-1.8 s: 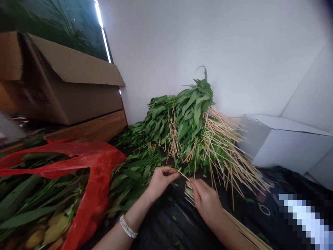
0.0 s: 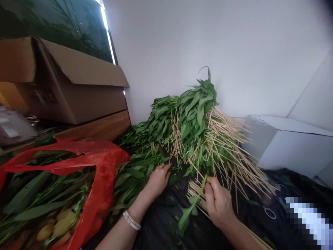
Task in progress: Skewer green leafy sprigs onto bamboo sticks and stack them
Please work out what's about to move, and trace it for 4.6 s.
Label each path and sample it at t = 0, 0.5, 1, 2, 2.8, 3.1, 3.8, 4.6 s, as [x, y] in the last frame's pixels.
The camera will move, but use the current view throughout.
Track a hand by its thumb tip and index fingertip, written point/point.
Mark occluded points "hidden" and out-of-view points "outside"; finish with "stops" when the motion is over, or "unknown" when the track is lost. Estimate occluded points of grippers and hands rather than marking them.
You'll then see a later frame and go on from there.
bamboo skewer: [202, 176] [197, 176] [188, 175] [187, 176] [186, 177] stops
green leafy sprig: [189, 210] [183, 210] [178, 203] [178, 201] stops
green leafy sprig: hidden [172, 166] [168, 159] [169, 160] [169, 162] [168, 162] [169, 162] [173, 169]
left hand: [169, 173]/[173, 164] [173, 169]/[175, 164] [171, 162]/[172, 159] [172, 162]/[173, 161] [170, 160]/[170, 162] [170, 162]/[169, 164] [171, 164]/[171, 164] [175, 169]/[174, 169]
right hand: [207, 186]/[203, 186] [203, 186]/[199, 185] [199, 185]/[193, 182] [197, 187]/[190, 183] [196, 188]/[189, 183] [197, 188]/[189, 183] [196, 188]/[188, 184] [193, 188]/[189, 191]

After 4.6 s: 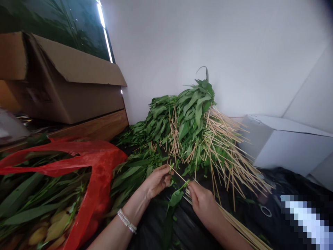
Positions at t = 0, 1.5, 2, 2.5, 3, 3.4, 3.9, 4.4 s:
green leafy sprig: [171, 169] [167, 177] [167, 177] [167, 177] [167, 178] [167, 178] [167, 179] [172, 182]
left hand: [173, 168]/[172, 169] [170, 162]/[172, 162] [170, 163]/[172, 162] [171, 163]/[172, 163] [170, 162]/[172, 163] [171, 164]/[171, 164] [171, 165]/[170, 164] [180, 173]/[178, 173]

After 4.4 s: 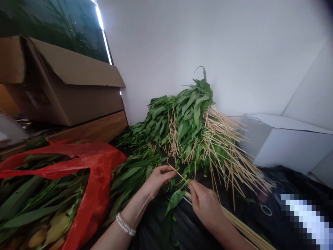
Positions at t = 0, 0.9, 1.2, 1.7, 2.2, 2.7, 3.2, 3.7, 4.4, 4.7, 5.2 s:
bamboo skewer: [182, 177] [217, 163] [218, 160] [187, 171] [184, 175] [184, 176] [183, 177] [183, 177] [183, 178] [183, 178] [198, 174]
green leafy sprig: [175, 200] [197, 200] [201, 194] [174, 199] [174, 198] [174, 198] [174, 199] [174, 200] [176, 200] [176, 200] [194, 211]
green leafy sprig: [171, 182] [186, 187] [186, 185] [169, 184] [166, 187] [166, 187] [166, 188] [166, 189] [169, 196] [170, 199] [173, 206]
green leafy sprig: hidden hidden hidden [168, 162] [168, 162] [168, 162] [169, 163] [170, 164] [178, 174] [180, 176] [184, 218]
left hand: [179, 173]/[178, 173] [172, 169]/[171, 171] [175, 192]/[176, 188] [169, 165]/[172, 164] [170, 164]/[172, 166] [171, 165]/[172, 167] [170, 166]/[172, 166] [170, 167]/[172, 165] [177, 175]/[178, 176] [180, 178]/[182, 178] [165, 165]/[168, 165]
right hand: [192, 187]/[187, 189] [221, 176]/[218, 186] [221, 174]/[218, 184] [195, 182]/[194, 188] [193, 186]/[192, 192] [194, 186]/[191, 192] [194, 187]/[192, 193] [194, 188]/[191, 194] [194, 188]/[191, 193] [194, 188]/[192, 193] [205, 180]/[210, 194]

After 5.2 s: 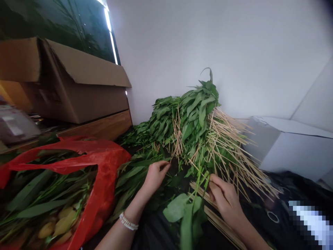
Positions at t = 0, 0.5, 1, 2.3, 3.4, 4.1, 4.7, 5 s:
bamboo skewer: [203, 176] [192, 176] [190, 176] [188, 177] [188, 178] [188, 178] [198, 176] [229, 184]
green leafy sprig: [199, 212] [187, 216] [181, 212] [180, 211] [179, 210] [180, 208] [184, 210] hidden
green leafy sprig: [177, 206] [169, 204] [167, 200] [165, 199] [165, 199] [168, 196] [171, 192] [185, 205]
green leafy sprig: [188, 219] [176, 221] [170, 207] [169, 206] [168, 206] [168, 206] [173, 214] hidden
green leafy sprig: hidden hidden [171, 160] [173, 162] [175, 163] [180, 169] [178, 177] [211, 193]
left hand: [169, 165]/[172, 165] [168, 170]/[171, 169] [171, 162]/[173, 159] [175, 165]/[175, 162] [175, 167]/[176, 162] [180, 172]/[181, 171] [165, 158]/[172, 162] [170, 175]/[172, 173]
right hand: [209, 182]/[215, 196] [201, 187]/[207, 198] [197, 186]/[198, 195] [197, 187]/[196, 194] [196, 187]/[195, 194] [195, 187]/[194, 194] [206, 186]/[209, 199] [229, 193]/[229, 199]

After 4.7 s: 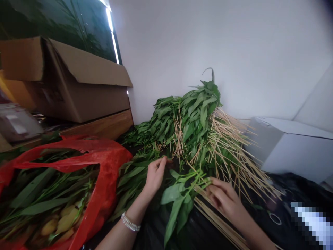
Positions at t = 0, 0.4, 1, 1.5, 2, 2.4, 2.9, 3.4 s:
bamboo skewer: [200, 176] [232, 185] [195, 184] [189, 179] [188, 181] stops
green leafy sprig: [173, 192] [186, 205] hidden hidden hidden hidden hidden hidden
green leafy sprig: [180, 177] [213, 193] [175, 187] [173, 184] stops
left hand: [166, 158]/[173, 162] [172, 175]/[173, 173] [175, 165]/[174, 165] [174, 164]/[175, 162] [177, 165]/[178, 164] [178, 168]/[178, 164] stops
right hand: [208, 187]/[211, 199] [232, 194]/[232, 200] [205, 196]/[202, 203] [195, 190]/[193, 198] stops

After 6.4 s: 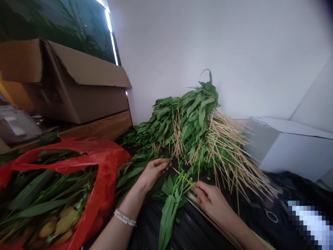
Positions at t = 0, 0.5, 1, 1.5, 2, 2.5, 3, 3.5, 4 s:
bamboo skewer: [187, 181] [187, 180] [187, 179] [186, 180] [186, 180] [186, 181] [186, 181] [186, 182] [188, 187]
green leafy sprig: [169, 212] [168, 212] [167, 212] [167, 212] [166, 212] [166, 213] [166, 214] [165, 214] [166, 219]
green leafy sprig: [169, 164] [166, 179] [162, 181] [161, 182] [162, 183] [163, 190] [162, 189] [163, 189] [166, 195]
left hand: [169, 163]/[169, 161] [173, 165]/[174, 165] [173, 164]/[174, 164] [173, 164]/[174, 165] [174, 165]/[174, 166] [175, 165]/[176, 167] [176, 168]/[175, 169] [177, 170]/[176, 171] [162, 154]/[166, 157]
right hand: [195, 188]/[194, 197] [194, 188]/[193, 197] [194, 188]/[194, 199] [193, 188]/[194, 199] [193, 188]/[194, 199] [193, 188]/[193, 200] [192, 189]/[192, 199] [193, 189]/[193, 201] [196, 196]/[195, 205]

